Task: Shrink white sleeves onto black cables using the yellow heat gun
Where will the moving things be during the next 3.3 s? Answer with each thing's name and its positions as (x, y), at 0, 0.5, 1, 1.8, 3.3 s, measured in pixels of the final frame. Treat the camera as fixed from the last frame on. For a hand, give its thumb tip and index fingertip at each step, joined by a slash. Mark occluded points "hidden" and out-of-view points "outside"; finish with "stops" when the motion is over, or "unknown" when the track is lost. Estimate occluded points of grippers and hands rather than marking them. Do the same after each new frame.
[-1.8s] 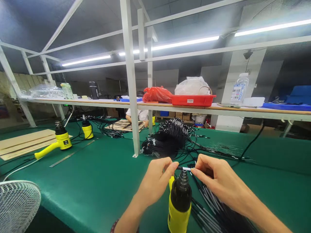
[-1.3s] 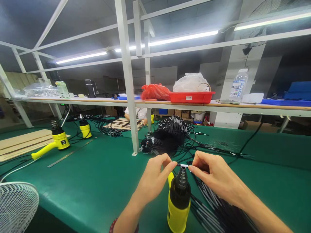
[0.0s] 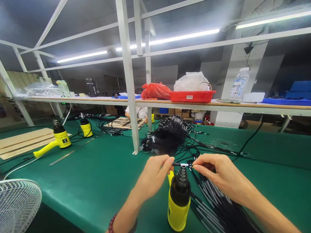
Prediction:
left hand: (174, 157)/(172, 173) (174, 161)/(173, 165) (174, 158)/(171, 170) (173, 156)/(168, 176) unknown
right hand: (193, 164)/(193, 173) (193, 165)/(194, 171) (192, 164)/(197, 175) (192, 163)/(196, 178) (212, 183)/(218, 178)

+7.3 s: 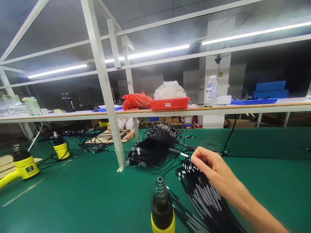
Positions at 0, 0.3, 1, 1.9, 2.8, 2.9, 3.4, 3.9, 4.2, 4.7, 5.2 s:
black cable with white sleeve: (184, 155) (167, 183) (160, 180) (162, 179) (161, 179) (161, 178) (160, 178) (161, 180) (183, 155) hidden hidden
black cable with white sleeve: hidden hidden hidden hidden hidden hidden hidden hidden hidden (175, 197) (175, 177)
right hand: (192, 156)/(198, 167) (173, 175)/(188, 188) (165, 177)/(175, 184) (168, 177)/(175, 183) (168, 178)/(172, 186) (168, 177)/(173, 188) (167, 178)/(171, 187) (169, 179)/(177, 192) (188, 161)/(190, 166) (176, 201)/(178, 198) (176, 182)/(178, 185)

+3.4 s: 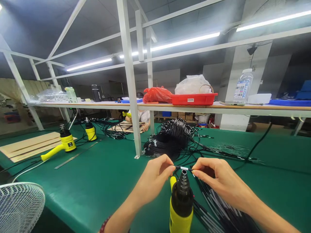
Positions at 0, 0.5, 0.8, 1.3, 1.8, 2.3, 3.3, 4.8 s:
black cable with white sleeve: (184, 168) (185, 170) (203, 151) hidden hidden hidden hidden hidden
black cable with white sleeve: hidden hidden hidden (188, 189) (190, 171) (196, 170) (186, 170) (184, 169)
left hand: (176, 166)/(174, 173) (176, 163)/(173, 175) (168, 159)/(168, 159) (164, 166)/(158, 175) (162, 168)/(157, 178) (173, 165)/(171, 181) (178, 166)/(173, 179) (175, 162)/(172, 179)
right hand: (192, 170)/(195, 179) (193, 171)/(201, 184) (209, 158)/(210, 163) (189, 193)/(192, 191) (191, 176)/(194, 179) (203, 166)/(221, 182) (191, 168)/(205, 178) (193, 168)/(201, 181)

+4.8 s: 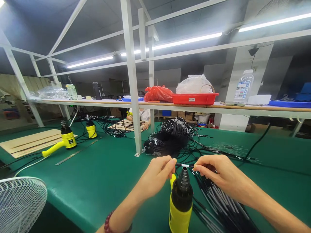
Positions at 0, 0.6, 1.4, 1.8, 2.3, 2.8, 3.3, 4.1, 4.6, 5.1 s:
black cable with white sleeve: (185, 166) (185, 165) (186, 166) (185, 168) (205, 146) hidden hidden hidden hidden hidden
black cable with white sleeve: hidden hidden hidden hidden hidden (191, 190) (200, 170) (192, 175) (187, 168) (186, 167)
left hand: (176, 159)/(173, 175) (177, 165)/(176, 169) (176, 165)/(176, 167) (174, 158)/(169, 176) (169, 156)/(169, 162) (162, 162)/(156, 171) (161, 162)/(157, 172) (182, 167)/(174, 188) (176, 161)/(173, 180) (177, 164)/(174, 175)
right hand: (194, 165)/(201, 178) (194, 166)/(200, 174) (196, 167)/(203, 176) (194, 166)/(201, 180) (210, 152)/(211, 159) (194, 196)/(196, 194) (202, 171)/(205, 180) (200, 173)/(209, 192) (196, 166)/(204, 176) (195, 166)/(201, 173)

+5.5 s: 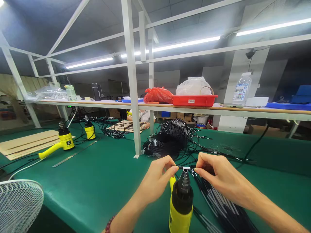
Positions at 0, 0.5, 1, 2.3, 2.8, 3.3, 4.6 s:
black cable with white sleeve: hidden hidden hidden hidden (191, 189) (190, 190) (190, 169)
left hand: (178, 166)/(176, 175) (177, 162)/(174, 173) (177, 164)/(174, 173) (177, 160)/(175, 168) (160, 161)/(159, 160) (158, 163)/(157, 162) (179, 161)/(173, 179)
right hand: (196, 168)/(202, 175) (194, 167)/(201, 178) (195, 169)/(200, 177) (195, 168)/(203, 177) (197, 189)/(200, 189) (187, 195)/(190, 194) (195, 166)/(207, 178)

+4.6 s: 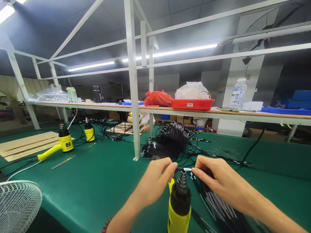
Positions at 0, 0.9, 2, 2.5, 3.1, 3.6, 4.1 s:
left hand: (177, 162)/(171, 179) (177, 166)/(172, 174) (175, 164)/(173, 170) (175, 164)/(172, 176) (176, 166)/(177, 170) (176, 167)/(180, 166) (171, 156)/(173, 160)
right hand: (192, 167)/(204, 179) (190, 168)/(200, 177) (192, 168)/(195, 177) (192, 170)/(195, 178) (194, 171)/(197, 178) stops

